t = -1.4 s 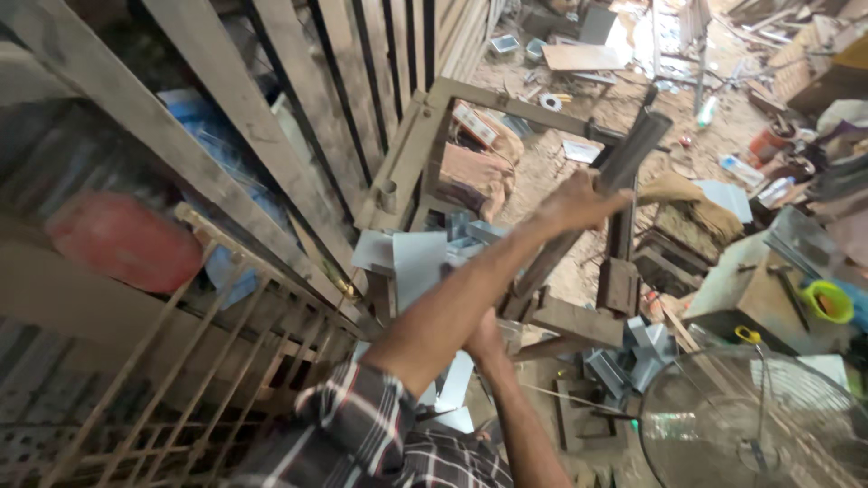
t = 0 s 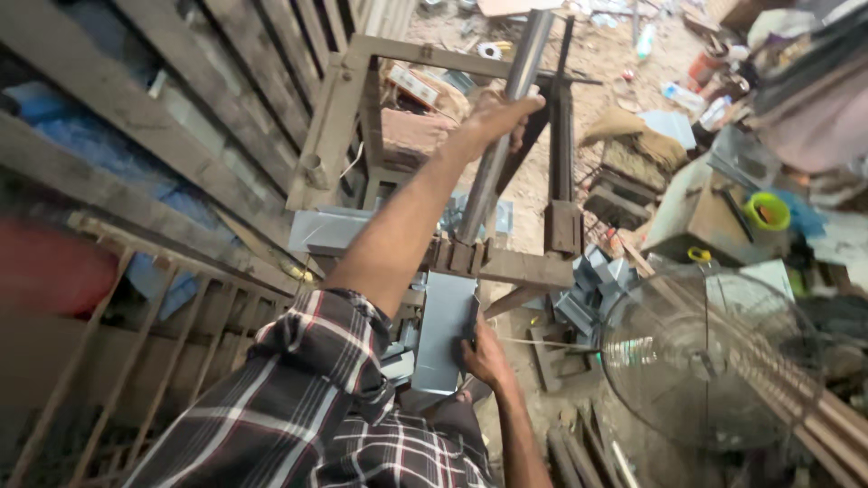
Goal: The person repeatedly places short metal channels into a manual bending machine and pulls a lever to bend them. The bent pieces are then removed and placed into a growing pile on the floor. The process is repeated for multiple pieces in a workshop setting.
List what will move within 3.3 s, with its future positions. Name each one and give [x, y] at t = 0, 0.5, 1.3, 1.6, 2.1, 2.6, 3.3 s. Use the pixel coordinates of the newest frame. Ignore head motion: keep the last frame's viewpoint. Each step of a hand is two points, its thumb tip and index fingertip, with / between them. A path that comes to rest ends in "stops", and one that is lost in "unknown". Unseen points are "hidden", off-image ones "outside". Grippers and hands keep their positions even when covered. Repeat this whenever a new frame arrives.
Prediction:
steel pipe lever: [505, 129] [503, 122] [517, 174] [515, 184] [511, 211] [481, 351] [483, 346]
left hand: [549, 95]/[528, 116] [543, 98]/[524, 117] [547, 178]/[524, 193] [549, 184]/[530, 189] [542, 208]/[528, 202] [491, 346]/[495, 340] [497, 364]/[482, 347]
right hand: [463, 340]/[472, 297] [462, 328]/[472, 288] [464, 320]/[491, 295] [498, 290]/[497, 272] [612, 141]/[527, 170] [550, 385]/[484, 386] [502, 394]/[479, 401]

